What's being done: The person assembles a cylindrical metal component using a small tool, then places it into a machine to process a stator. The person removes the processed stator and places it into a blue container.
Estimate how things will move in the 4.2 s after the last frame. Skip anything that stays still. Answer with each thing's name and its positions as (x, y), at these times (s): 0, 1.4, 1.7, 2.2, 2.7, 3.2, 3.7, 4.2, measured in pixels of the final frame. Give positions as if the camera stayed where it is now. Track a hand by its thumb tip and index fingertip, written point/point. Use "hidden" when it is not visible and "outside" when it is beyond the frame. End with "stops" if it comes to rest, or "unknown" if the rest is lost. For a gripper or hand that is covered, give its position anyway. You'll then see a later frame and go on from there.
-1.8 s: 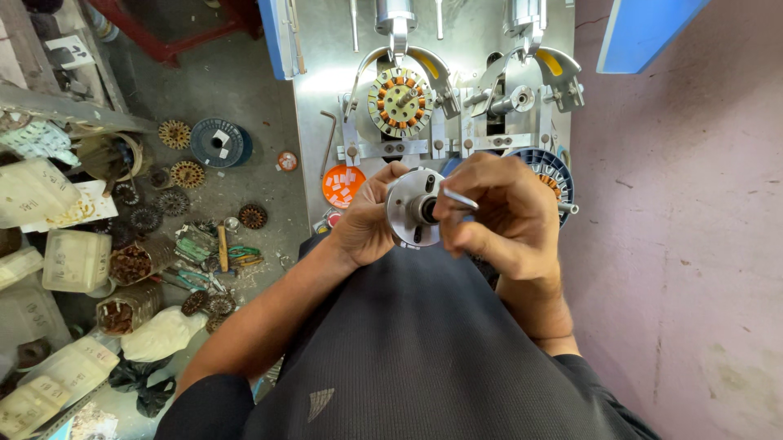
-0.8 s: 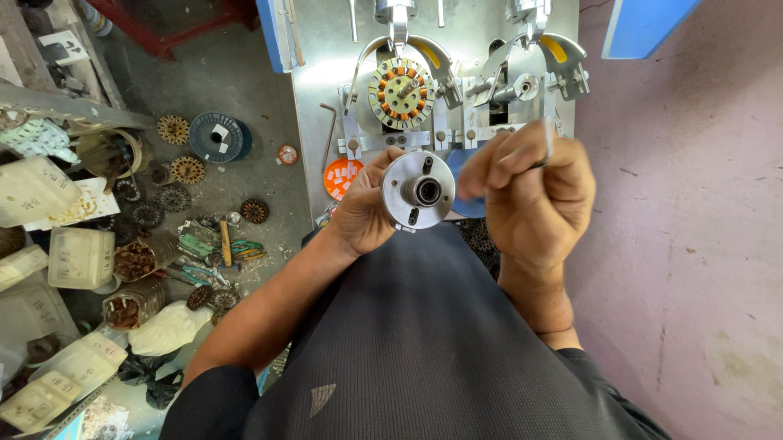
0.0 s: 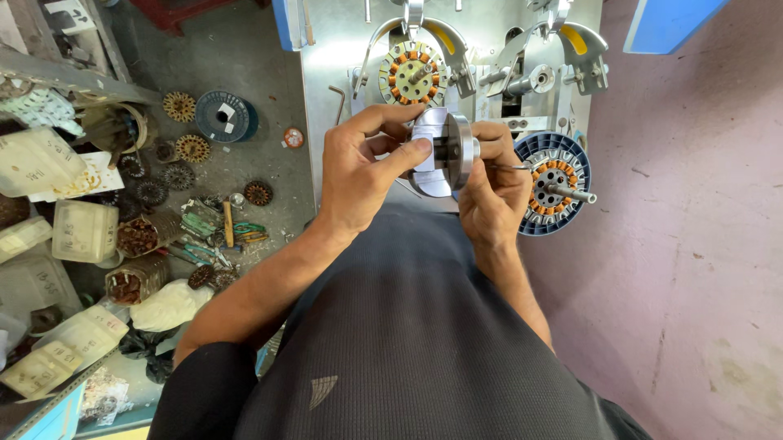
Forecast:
cylindrical metal component with flange: (443, 152) (421, 157) (408, 145) (435, 146) (456, 147) (440, 154) (444, 157) (454, 159)
L-shaped steel hex key: (509, 167) hidden hidden (480, 143) (501, 139) (484, 151) (481, 155) (496, 160)
left hand: (425, 146)/(423, 114) (402, 145)/(421, 108) (391, 135)/(404, 101) (427, 142)/(421, 77) (448, 137)/(454, 96) (400, 114)/(434, 111) (412, 116)/(442, 116) (447, 125)/(459, 119)
right hand: (474, 160)/(464, 160) (461, 158)/(454, 147) (449, 153)/(446, 135) (448, 161)/(458, 137) (480, 162)/(487, 139) (455, 175)/(472, 152) (453, 185)/(475, 162) (465, 186)/(489, 169)

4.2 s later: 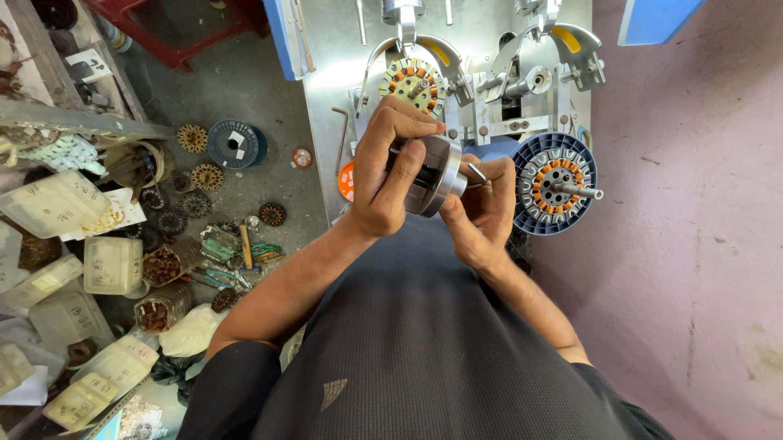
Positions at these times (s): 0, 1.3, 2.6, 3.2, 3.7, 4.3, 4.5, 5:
cylindrical metal component with flange: (431, 175) (405, 179) (390, 207) (374, 157) (389, 165) (393, 161) (393, 160) (382, 141)
L-shaped steel hex key: (475, 172) hidden (439, 194) (425, 200) stops
L-shaped steel hex key: hidden hidden hidden (416, 155) (386, 201) (399, 208) (415, 188) (407, 172)
left hand: (416, 145)/(429, 137) (394, 149)/(422, 144) (394, 173)/(416, 187) (360, 133)/(382, 125) (377, 139)/(399, 134) (377, 133)/(396, 126) (379, 132)/(393, 124) (363, 122)/(378, 104)
right hand: (445, 200)/(470, 181) (444, 171)/(436, 157) (430, 205)/(429, 179) (430, 188)/(434, 164) (378, 216)/(400, 183) (398, 189)/(403, 180) (409, 184)/(436, 158) (431, 181)/(414, 165)

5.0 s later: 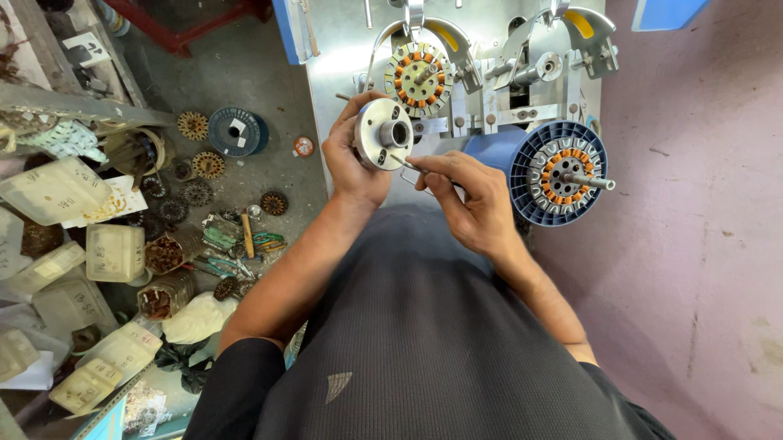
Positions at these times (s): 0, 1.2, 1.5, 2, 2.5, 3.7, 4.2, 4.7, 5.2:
cylindrical metal component with flange: (383, 134) (407, 161) (396, 163) (391, 163) (382, 198) (420, 213) (458, 244) (496, 292) (432, 221)
L-shaped steel hex key: (409, 165) (445, 140) (432, 156) (421, 138) (418, 193) hidden (423, 182) stops
left hand: (364, 114)/(379, 96) (400, 136)/(412, 130) (385, 137)/(406, 128) (376, 139)/(398, 130) (382, 175)/(397, 176) (411, 219)/(398, 199) (442, 266)/(435, 234) (484, 327)/(491, 293) (413, 174)/(452, 184)
right hand: (433, 174)/(416, 158) (432, 147)/(441, 125) (447, 130)/(449, 115) (429, 163)/(422, 147) (435, 191)/(434, 184) (423, 230)/(429, 180) (465, 286)/(473, 223) (493, 338)/(528, 301) (446, 245)/(466, 215)

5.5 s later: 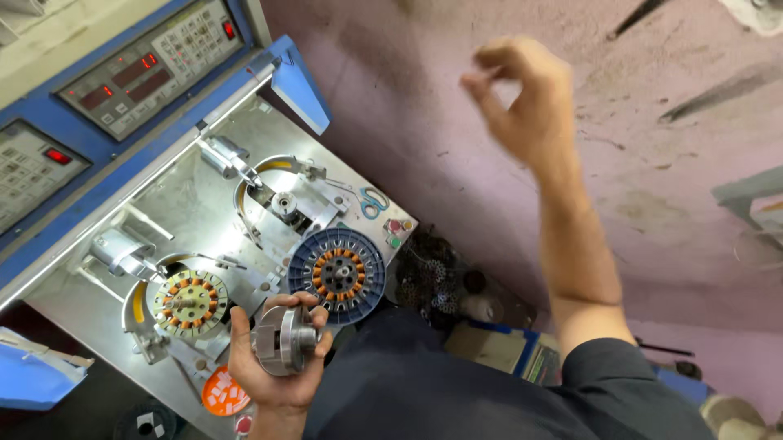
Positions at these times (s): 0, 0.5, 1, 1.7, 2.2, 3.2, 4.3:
cylindrical metal component with flange: (286, 340) (316, 288) (262, 302) (197, 381) (208, 421) (202, 379) (209, 361)
gray rectangular sharpening stone: hidden hidden (339, 209) (200, 397) (250, 397) (243, 405) (252, 373)
left hand: (230, 311)/(285, 302) (255, 278)/(305, 257) (194, 307)/(252, 268) (123, 399)/(197, 341) outside/(189, 336) (161, 354)/(208, 332) (166, 330)/(223, 309)
right hand: (468, 78)/(479, 67) outside (345, 241)/(354, 166) (211, 411)/(191, 356) (248, 406)/(196, 401) (223, 394)/(196, 392) (219, 375)/(219, 360)

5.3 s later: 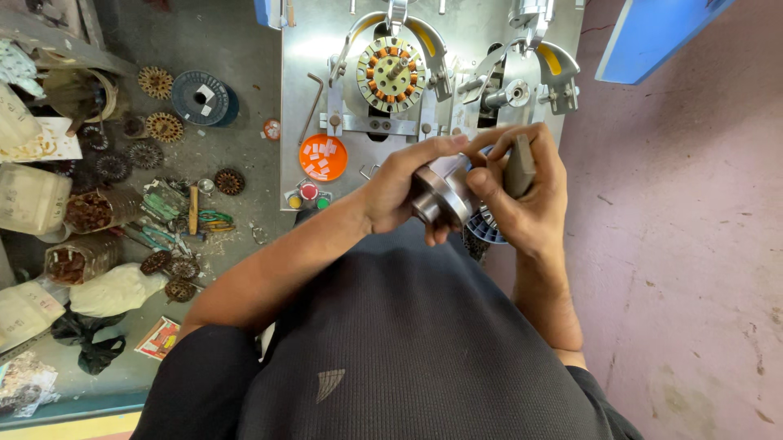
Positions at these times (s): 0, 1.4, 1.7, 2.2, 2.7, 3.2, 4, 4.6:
cylindrical metal component with flange: (444, 193) (429, 218) (426, 202) (426, 203) (428, 201) (426, 201) (425, 200) (419, 202)
gray rectangular sharpening stone: (519, 166) (497, 212) (491, 215) (485, 221) (483, 225) (470, 222) (479, 227) (476, 239)
left hand: (458, 141)/(488, 169) (448, 195)/(484, 159) (442, 195)/(475, 140) (442, 188)/(472, 143) (446, 185)/(474, 146) (448, 185)/(478, 146) (442, 181)/(478, 152) (438, 190)/(484, 144)
right hand: (479, 177)/(507, 160) (442, 234)/(457, 173) (436, 223)/(446, 182) (432, 220)/(443, 180) (432, 221)/(447, 180) (428, 226)/(443, 182) (431, 220)/(447, 179) (429, 230)/(446, 189)

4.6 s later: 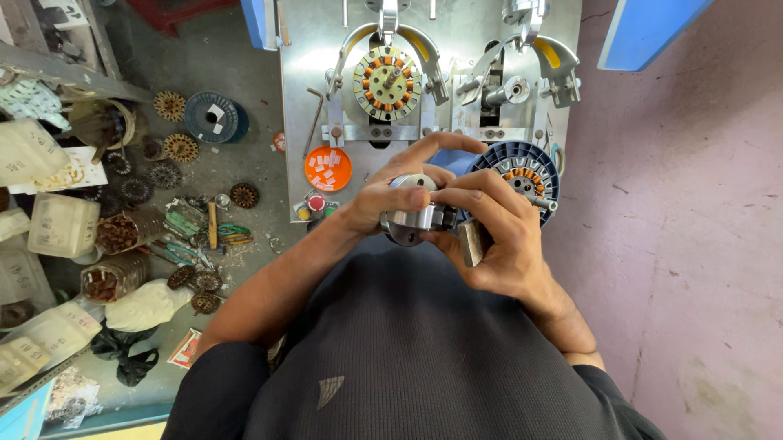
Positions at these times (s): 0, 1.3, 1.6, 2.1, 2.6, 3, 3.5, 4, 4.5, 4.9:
cylindrical metal component with flange: (412, 209) (408, 220) (408, 218) (414, 212) (428, 205) (456, 168) (482, 246) (480, 216) (366, 231) (316, 231)
gray rectangular sharpening stone: (471, 242) (459, 274) (462, 275) (463, 259) (483, 241) (667, 184) hidden hidden hidden hidden
left hand: (426, 197)/(475, 147) (394, 215)/(476, 167) (398, 210)/(480, 160) (410, 193)/(481, 162) (426, 161)/(486, 162) (459, 131)/(478, 153) (507, 216)/(488, 232) (500, 207)/(492, 184) (390, 227)/(394, 184) (330, 222)/(348, 184)
right hand: (425, 236)/(438, 195) (413, 254)/(426, 220) (422, 253)/(430, 218) (418, 244)/(434, 206) (437, 235)/(460, 192) (622, 179)/(683, 162) outside (680, 198)/(739, 146) (386, 247)/(387, 214) (326, 251)/(330, 215)

